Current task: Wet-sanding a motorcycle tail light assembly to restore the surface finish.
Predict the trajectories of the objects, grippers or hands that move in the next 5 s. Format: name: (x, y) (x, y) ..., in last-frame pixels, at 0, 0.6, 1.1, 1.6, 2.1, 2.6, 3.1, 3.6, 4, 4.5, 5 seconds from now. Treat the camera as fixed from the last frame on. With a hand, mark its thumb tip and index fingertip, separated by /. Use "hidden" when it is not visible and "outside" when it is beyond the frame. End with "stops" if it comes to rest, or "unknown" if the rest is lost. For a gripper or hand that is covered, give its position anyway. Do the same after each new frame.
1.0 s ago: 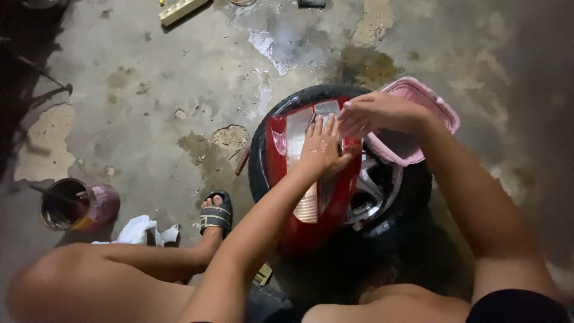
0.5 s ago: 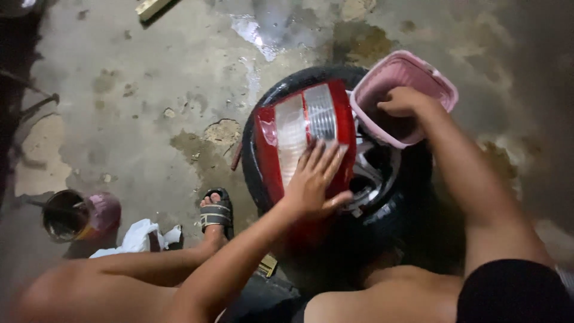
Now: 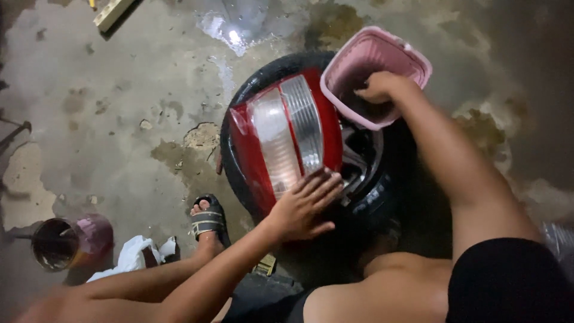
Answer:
small piece of sandpaper: (323, 181) (255, 121) (240, 151) (236, 134) (228, 116) (235, 132) (239, 158) (248, 163) (249, 176) (247, 147) (265, 203)
left hand: (336, 227)/(340, 186) (289, 140)/(264, 109) (283, 166)/(241, 140) (277, 147)/(248, 123) (267, 115)/(242, 106) (270, 139)/(247, 121) (281, 172)/(243, 141) (292, 180)/(256, 147) (296, 198)/(255, 165) (287, 162)/(255, 132) (306, 230)/(271, 195)
right hand: (357, 94)/(372, 91) (298, 104)/(299, 116) (279, 116)/(287, 101) (281, 117)/(287, 100) (281, 116)/(286, 102) (280, 117)/(286, 101) (279, 116)/(285, 99) (279, 115)/(285, 98) stops

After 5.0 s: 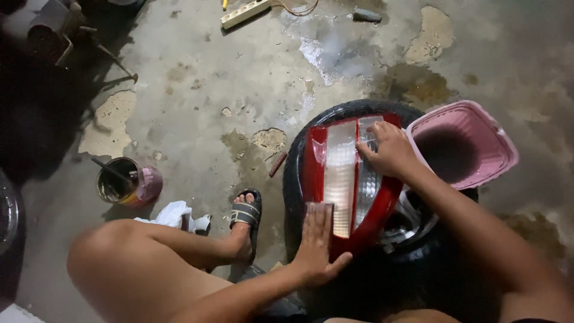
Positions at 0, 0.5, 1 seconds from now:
small piece of sandpaper: (319, 214) (316, 174) (321, 154)
left hand: (348, 254)/(327, 209) (352, 208)/(324, 164) (352, 183)/(329, 146)

